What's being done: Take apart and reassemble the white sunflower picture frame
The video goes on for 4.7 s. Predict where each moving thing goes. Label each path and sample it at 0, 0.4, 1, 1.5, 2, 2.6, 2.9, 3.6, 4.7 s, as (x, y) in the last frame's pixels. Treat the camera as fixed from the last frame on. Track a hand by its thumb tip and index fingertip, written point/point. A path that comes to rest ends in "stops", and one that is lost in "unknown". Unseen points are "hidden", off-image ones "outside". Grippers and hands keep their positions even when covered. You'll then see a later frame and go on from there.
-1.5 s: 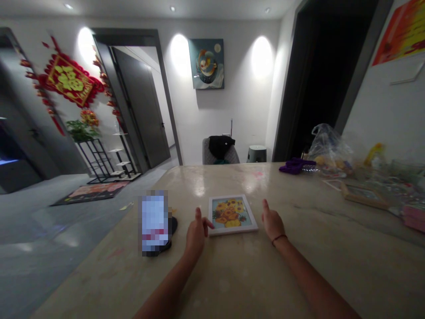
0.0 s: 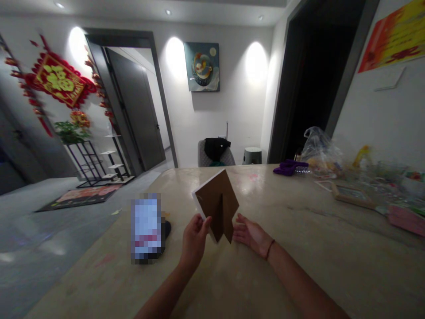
white picture frame: (214, 204) (228, 213) (234, 222) (237, 223) (236, 222) (233, 227) (234, 225) (242, 222) (232, 235)
brown backing board with stand: (218, 206) (230, 210) (234, 219) (236, 219) (235, 217) (231, 224) (229, 223) (221, 221) hidden
sunflower print: hidden hidden hidden hidden hidden hidden hidden (247, 220) (233, 234)
left hand: (212, 218)/(211, 219) (207, 215)/(210, 214) (214, 224)/(216, 237) (218, 231)/(221, 227) (213, 227)/(212, 217) (215, 226)/(209, 232) (211, 223)/(210, 234) (199, 220)/(203, 223) (208, 221)/(211, 219)
right hand: (238, 214)/(236, 221) (248, 210)/(244, 210) (252, 209)/(249, 209) (254, 210)/(251, 210) (252, 210)/(249, 211) (249, 211)/(247, 213) (250, 211)/(246, 212) (251, 213)/(249, 210) unknown

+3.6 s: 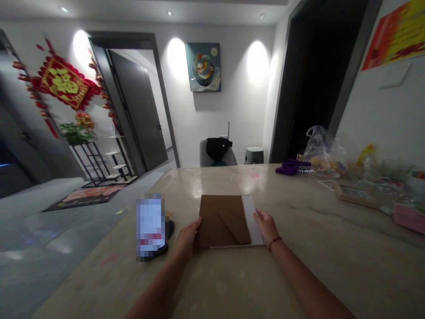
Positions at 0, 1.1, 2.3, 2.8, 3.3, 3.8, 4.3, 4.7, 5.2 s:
white picture frame: (244, 221) (235, 234) (222, 220) stops
brown backing board with stand: (223, 220) hidden (269, 215) stops
sunflower print: (250, 219) (235, 233) (221, 217) (220, 219) (218, 218) (213, 214) (217, 214) (221, 207) (236, 211)
left hand: (202, 219)/(206, 221) (210, 220)/(213, 218) (206, 228)/(204, 224) (203, 224)/(199, 223) (207, 224)/(200, 220) (217, 229)/(204, 211) (202, 222)/(200, 213) (207, 218)/(204, 211) (217, 230)/(220, 213)

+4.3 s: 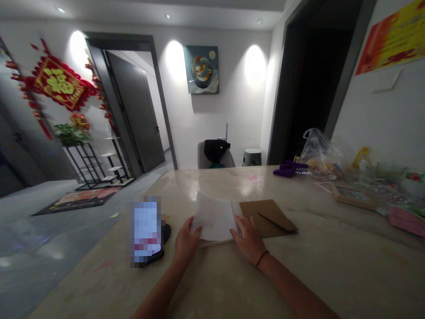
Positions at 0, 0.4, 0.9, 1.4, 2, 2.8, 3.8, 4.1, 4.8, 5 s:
brown backing board with stand: (267, 218) (267, 218) (267, 218) (267, 218) (267, 218) (267, 218) (267, 218) (264, 219) (235, 224) (229, 226)
sunflower print: (214, 218) (219, 210) (234, 215) (213, 215) (219, 214) (225, 219) (222, 226) (224, 226) (209, 225) (209, 225)
left hand: (200, 226)/(198, 217) (204, 222)/(202, 214) (215, 234)/(218, 216) (203, 223)/(205, 218) (205, 220)/(205, 220) (198, 229)/(195, 224) (212, 237)/(210, 224) (209, 234)/(203, 224) (207, 229)/(207, 222) (209, 230)/(207, 223)
right hand: (231, 230)/(231, 218) (242, 219)/(240, 213) (239, 216)/(241, 215) (234, 218)/(233, 216) (241, 215)/(240, 212) (245, 217)/(242, 218) (240, 225)/(237, 218) (268, 220)/(272, 209) (242, 222)/(242, 219) (238, 225)/(237, 222)

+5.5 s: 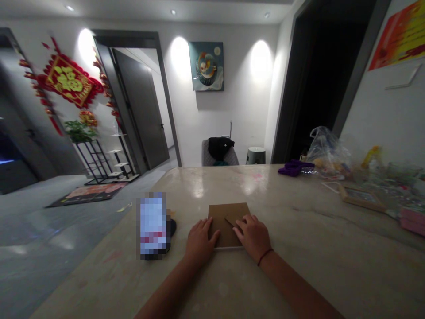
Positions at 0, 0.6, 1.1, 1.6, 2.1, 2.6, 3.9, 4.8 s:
white picture frame: (230, 227) (230, 227) (230, 227) (230, 227) (229, 221) (230, 212) (235, 208) (233, 213)
brown backing board with stand: (230, 224) (230, 225) (230, 225) (229, 225) (229, 219) (229, 211) (233, 206) hidden
left hand: (218, 231)/(211, 219) (221, 234)/(212, 218) (221, 234)/(213, 219) (221, 234)/(214, 218) (216, 243)/(214, 223) (209, 221)/(204, 202) (222, 235)/(221, 237) (218, 234)/(214, 220)
right hand: (237, 228)/(236, 225) (236, 228)/(241, 212) (236, 228)/(241, 213) (235, 229)/(240, 214) (244, 241)/(243, 220) (252, 216)/(255, 196) (239, 218)/(241, 222) (238, 230)/(232, 227)

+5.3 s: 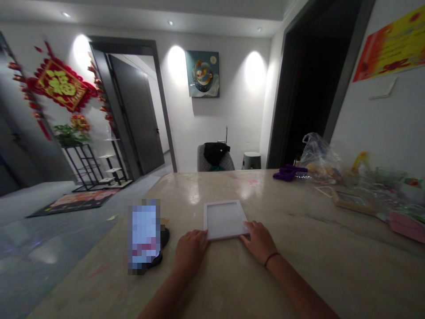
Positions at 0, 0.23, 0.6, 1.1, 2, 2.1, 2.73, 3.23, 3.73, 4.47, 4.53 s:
white picture frame: (224, 219) (222, 217) (222, 216) (222, 216) (224, 212) (221, 213) (218, 216) (219, 223) (221, 230) (224, 238) (223, 238)
brown backing board with stand: hidden hidden hidden hidden hidden hidden (223, 216) (220, 220) (221, 228) (224, 237) (223, 237)
left hand: (207, 240)/(207, 233) (204, 236)/(204, 228) (199, 220)/(199, 239) (198, 220)/(196, 248) (215, 236)/(215, 225) (220, 241)/(224, 230) (226, 238)/(224, 231) (201, 235)/(211, 231) unknown
right hand: (242, 235)/(243, 224) (239, 233)/(240, 222) (248, 213)/(249, 226) (241, 223)/(242, 233) (239, 223)/(238, 222) (237, 222)/(236, 220) (227, 235)/(226, 217) (230, 247)/(226, 240) (237, 242)/(237, 244) (237, 235)/(230, 228) (237, 235)/(230, 228)

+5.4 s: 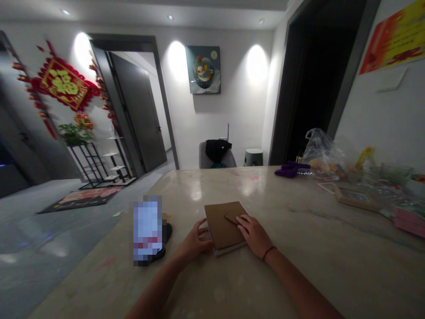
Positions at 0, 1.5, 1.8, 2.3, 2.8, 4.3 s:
white picture frame: (228, 230) (253, 223) (251, 223) (259, 223) (259, 223) (251, 223)
brown backing board with stand: (228, 225) (219, 228) (216, 224) (219, 213) (232, 200) (207, 227)
left hand: (216, 241)/(207, 219) (203, 229)/(200, 233) (198, 225)/(199, 226) (203, 219)/(207, 223) (215, 225)/(215, 224) (191, 228)/(186, 220)
right hand: (240, 226)/(235, 217) (273, 218)/(268, 215) (266, 213)/(264, 210) (239, 227)/(229, 216) (239, 216)/(239, 221) (273, 218)/(274, 216)

